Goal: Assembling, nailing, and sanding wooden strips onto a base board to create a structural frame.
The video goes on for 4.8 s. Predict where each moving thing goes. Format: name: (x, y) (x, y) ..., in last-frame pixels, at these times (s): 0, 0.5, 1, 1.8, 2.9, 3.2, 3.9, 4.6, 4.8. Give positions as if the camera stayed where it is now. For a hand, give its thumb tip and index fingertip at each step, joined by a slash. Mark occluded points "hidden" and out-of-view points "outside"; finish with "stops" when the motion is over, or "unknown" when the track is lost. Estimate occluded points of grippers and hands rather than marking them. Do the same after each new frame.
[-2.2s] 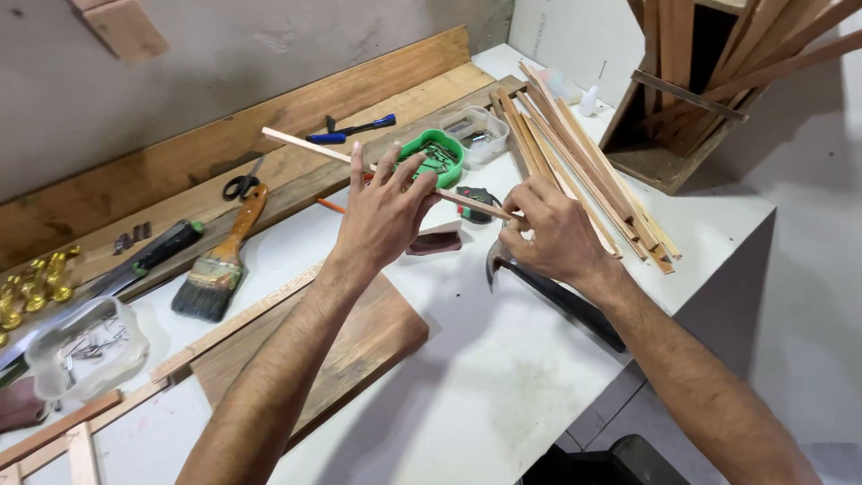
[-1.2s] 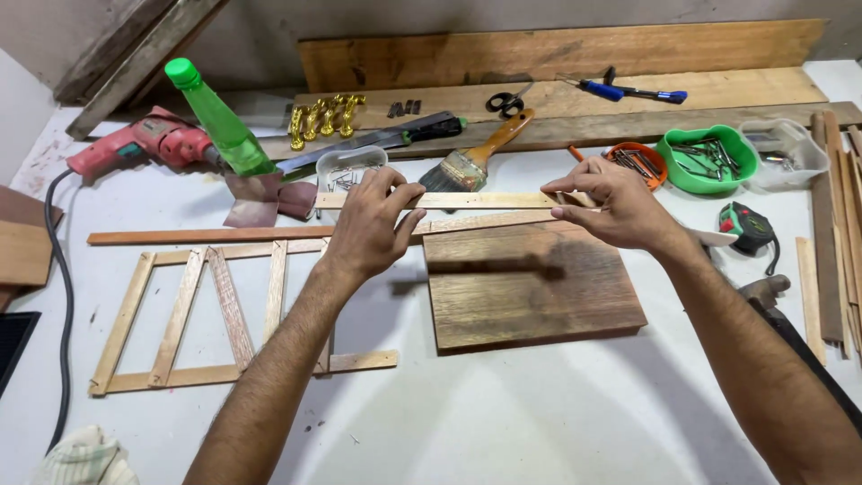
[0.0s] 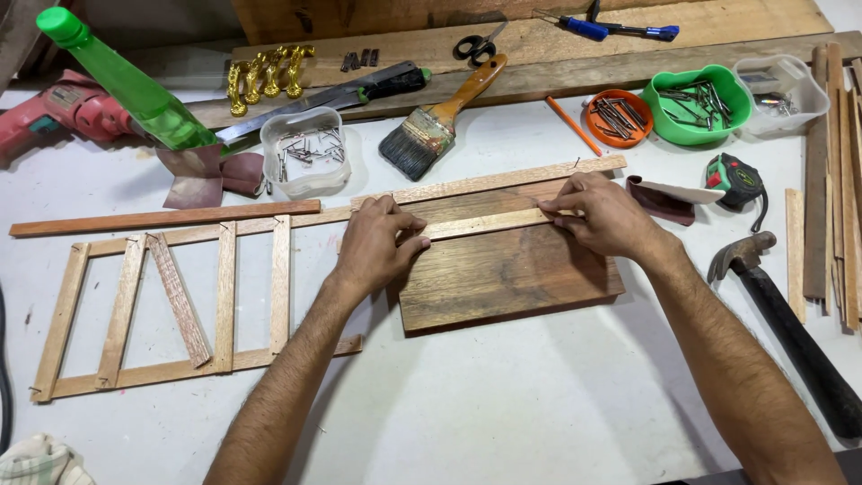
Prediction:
light wooden strip: (474, 225) (474, 219) (480, 218) (473, 221) (492, 220) (517, 228) (493, 227) stops
green and black tape measure: (734, 181) (734, 181) (734, 181) (734, 181) (734, 181) (734, 181) (712, 194) (775, 163) (737, 146)
left hand: (429, 244)/(418, 228) (355, 264)/(335, 228) (341, 259)/(329, 243) (328, 255)/(317, 245) (346, 252)/(331, 225) (426, 215)/(417, 193) (748, 197)/(746, 178) (780, 133)/(775, 120) (803, 113)/(764, 128)
right hand: (549, 223)/(538, 207) (458, 227)/(450, 200) (442, 234)/(435, 220) (430, 236)/(424, 222) (448, 229)/(445, 215) (530, 224)/(526, 195) (756, 223)/(795, 180) (808, 156)/outside (808, 147)/(841, 104)

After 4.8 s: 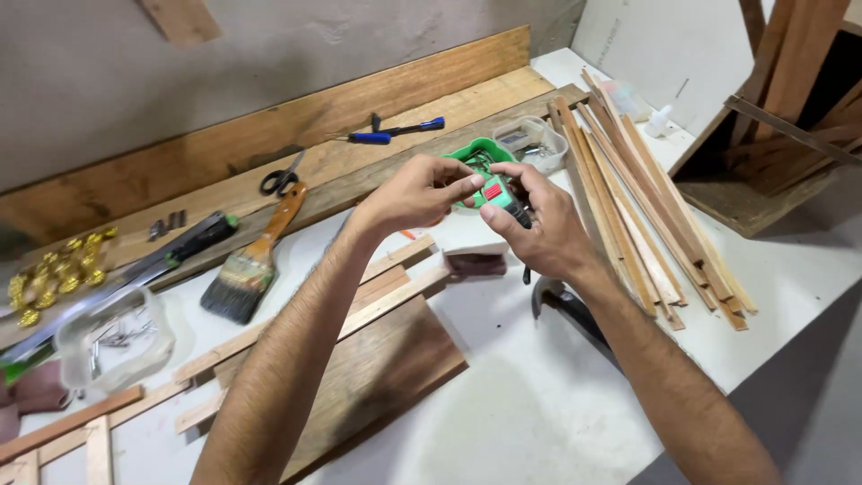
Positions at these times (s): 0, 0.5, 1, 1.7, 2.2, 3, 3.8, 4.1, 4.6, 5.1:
light wooden strip: (337, 334) (337, 334) (337, 334) (337, 334) (337, 334) (308, 356) (319, 355) stops
green and black tape measure: (500, 198) (374, 255) (334, 388) (321, 402) (349, 399) (441, 341) (450, 336) stops
left hand: (482, 182)/(476, 195) (298, 250)/(303, 265) (208, 335)/(209, 340) (205, 376)/(195, 374) (249, 348)/(232, 331) (363, 301)/(355, 294) (380, 323)/(367, 311) (380, 322)/(366, 310) (384, 321)/(369, 306) (383, 321)/(370, 315)
right hand: (485, 209)/(500, 170) (317, 302)/(315, 248) (242, 398)/(252, 417) (236, 388)/(226, 448) (268, 378)/(268, 415) (400, 306)/(401, 347) (410, 298)/(403, 329) stops

